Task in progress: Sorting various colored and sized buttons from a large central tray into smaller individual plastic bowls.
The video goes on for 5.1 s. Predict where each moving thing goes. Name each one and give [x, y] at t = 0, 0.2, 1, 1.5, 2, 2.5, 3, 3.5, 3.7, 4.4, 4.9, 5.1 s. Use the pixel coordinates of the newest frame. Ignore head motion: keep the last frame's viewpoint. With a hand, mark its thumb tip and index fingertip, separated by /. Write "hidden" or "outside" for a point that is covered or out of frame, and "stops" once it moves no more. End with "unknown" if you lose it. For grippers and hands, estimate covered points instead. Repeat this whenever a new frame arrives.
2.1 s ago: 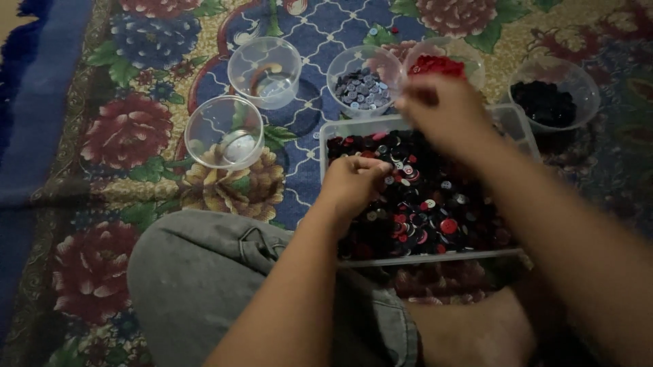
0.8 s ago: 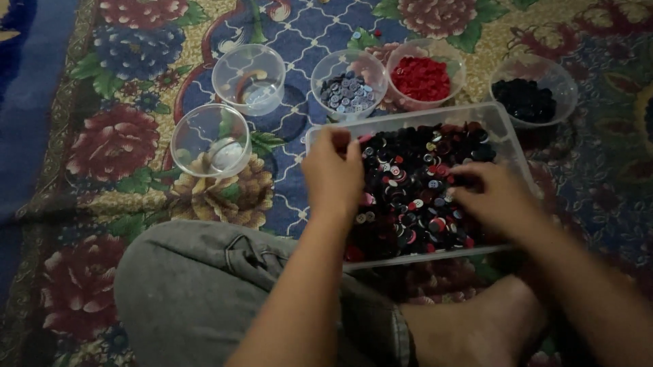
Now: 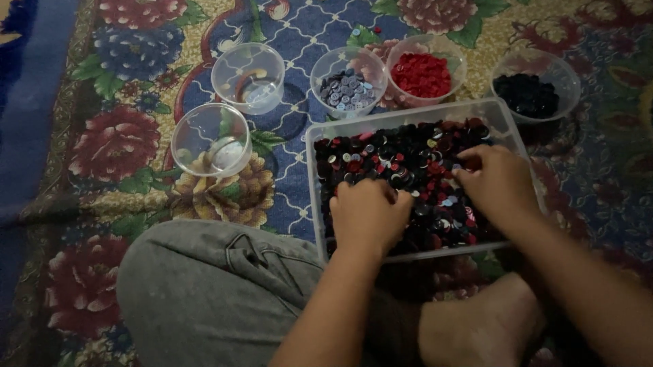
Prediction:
left hand: [404, 197]/[391, 208] [393, 192]/[386, 201] [372, 191]/[372, 194] [375, 195]/[376, 197] [382, 197]/[367, 179] [433, 239]/[397, 187] [378, 185]/[346, 147] [398, 154]/[381, 142] [405, 155]/[397, 150] [386, 109]/[384, 115] [412, 155]/[404, 145] [414, 163]/[410, 157]
right hand: [462, 175]/[466, 160] [461, 177]/[465, 172] [446, 175]/[443, 155] [436, 204]/[423, 193] [436, 209]/[424, 198] [416, 232]/[433, 202] [489, 180]/[480, 158] [428, 158]/[426, 143] [415, 163]/[414, 151] [479, 157]/[480, 151] [407, 87]/[406, 83] [361, 64]/[360, 64]

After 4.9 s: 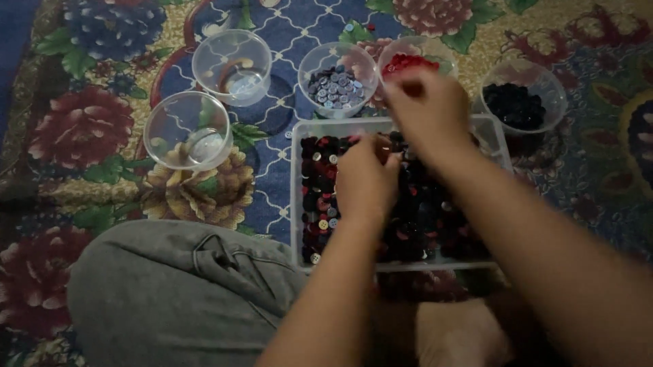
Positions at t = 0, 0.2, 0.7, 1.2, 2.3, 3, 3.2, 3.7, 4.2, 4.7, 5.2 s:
left hand: [394, 160]/[386, 150] [396, 169]/[392, 163] [392, 167]/[388, 165] [379, 180]/[370, 183] [383, 188]/[361, 161] [360, 233]/[365, 214] [359, 224]/[360, 210] [380, 217]/[351, 154] [394, 246]/[371, 182] [389, 246]/[372, 170] [376, 240]/[371, 186]
right hand: [392, 92]/[391, 87] [347, 64]/[345, 64] [448, 181]/[454, 157] [426, 206]/[425, 193] [389, 81]/[385, 64] [460, 165]/[465, 160] [458, 169]/[462, 167] [455, 179]/[460, 171] [436, 154]/[434, 168] [413, 126]/[410, 114] [467, 207]/[465, 188]

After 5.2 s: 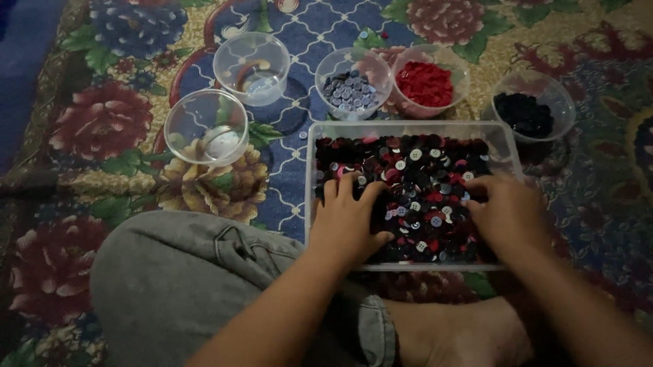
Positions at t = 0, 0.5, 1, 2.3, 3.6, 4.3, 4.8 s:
small grey-blue button: hidden hidden hidden hidden hidden [428, 198] [399, 176]
left hand: [384, 237]/[380, 184] [378, 237]/[379, 185] [364, 193]/[361, 164] [350, 162]/[351, 137] [421, 208]/[415, 192] [421, 200]/[418, 196] [396, 182]/[383, 182]
right hand: [475, 208]/[473, 188] [478, 195]/[479, 186] [380, 93]/[380, 79] [434, 173]/[435, 149] [480, 194]/[472, 177] [476, 195]/[478, 189] [397, 96]/[393, 85]

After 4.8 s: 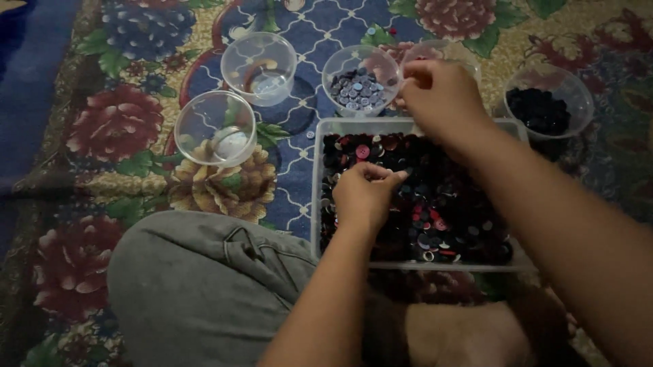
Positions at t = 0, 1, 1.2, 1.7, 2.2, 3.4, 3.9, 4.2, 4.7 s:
left hand: [400, 181]/[387, 181] [431, 174]/[427, 162] [436, 166]/[438, 155] [432, 173]/[424, 170] [380, 140]/[378, 142] [440, 184]/[441, 179] [428, 180]/[428, 180] [424, 168]/[425, 168] [403, 178]/[402, 177]
right hand: [401, 93]/[397, 83] [465, 165]/[466, 162] [466, 174]/[471, 171] [438, 135]/[438, 129] [430, 127]/[431, 109] [451, 165]/[453, 163] [457, 165]/[455, 165] [461, 169]/[459, 165] [410, 98]/[413, 94]

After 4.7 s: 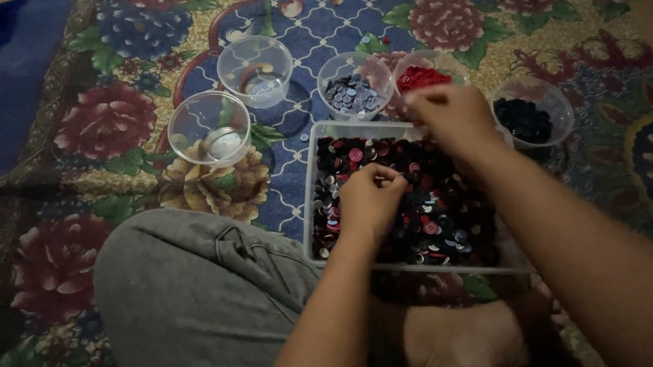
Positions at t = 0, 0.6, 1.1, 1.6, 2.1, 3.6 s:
left hand: [395, 183]/[394, 182] [367, 106]/[364, 111] [372, 167]/[367, 150] [406, 237]/[362, 201] [432, 187]/[383, 174] [382, 165]/[389, 157]
right hand: [404, 107]/[406, 104] [444, 192]/[443, 174] [399, 211]/[383, 196] [439, 242]/[455, 222] [472, 173]/[465, 178] [406, 191]/[408, 179]

